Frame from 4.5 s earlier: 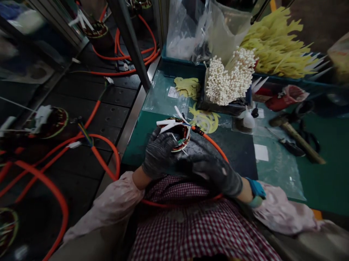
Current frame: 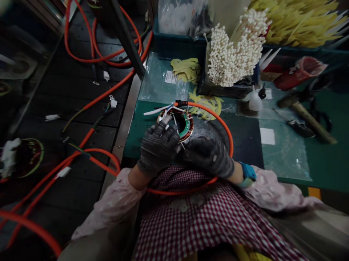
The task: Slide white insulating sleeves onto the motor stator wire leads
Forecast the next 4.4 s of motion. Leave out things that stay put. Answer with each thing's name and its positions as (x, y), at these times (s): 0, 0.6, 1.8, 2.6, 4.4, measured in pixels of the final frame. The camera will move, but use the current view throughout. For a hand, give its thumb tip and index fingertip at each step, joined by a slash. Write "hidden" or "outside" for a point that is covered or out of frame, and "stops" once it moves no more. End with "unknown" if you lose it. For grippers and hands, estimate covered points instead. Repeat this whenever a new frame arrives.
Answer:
motor stator with white sleeves and orange cable: (176, 125) (177, 128) (178, 124) (168, 126) (196, 134)
small white squeeze bottle: (255, 102) (255, 102) (255, 102) (253, 103) (226, 146)

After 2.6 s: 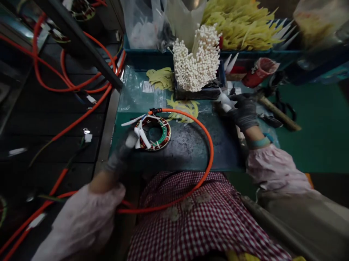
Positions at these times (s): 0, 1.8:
motor stator with white sleeves and orange cable: (153, 133) (181, 137)
small white squeeze bottle: (226, 103) (199, 147)
right hand: (223, 104)/(229, 100) (194, 147)/(192, 140)

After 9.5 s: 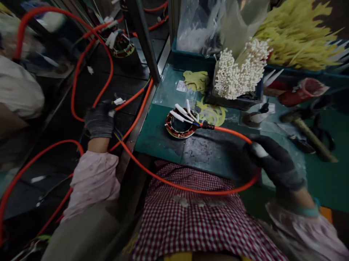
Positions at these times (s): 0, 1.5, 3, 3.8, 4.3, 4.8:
motor stator with white sleeves and orange cable: (181, 124) (183, 132) (179, 131) (189, 130) (183, 129) (183, 130)
left hand: (116, 111)/(114, 104) (188, 124)/(191, 122) (206, 144)/(215, 135) (205, 133)/(200, 124) (193, 106)/(196, 102) (191, 99)/(191, 98)

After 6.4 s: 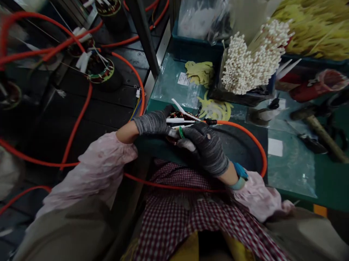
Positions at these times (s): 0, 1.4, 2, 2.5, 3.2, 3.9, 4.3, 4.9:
motor stator with white sleeves and orange cable: (180, 128) (183, 141) (188, 143) (190, 144) (188, 143) (199, 139) (204, 138) (182, 129)
left hand: (178, 132)/(178, 115) (176, 154)/(170, 127) (180, 155)/(180, 128) (185, 162)/(181, 130) unknown
right hand: (173, 140)/(172, 131) (187, 144)/(187, 128) (188, 154)/(186, 139) (188, 152)/(188, 134) (187, 147)/(189, 128) (202, 151)/(197, 140) (200, 147)/(197, 129) (186, 122)/(180, 119)

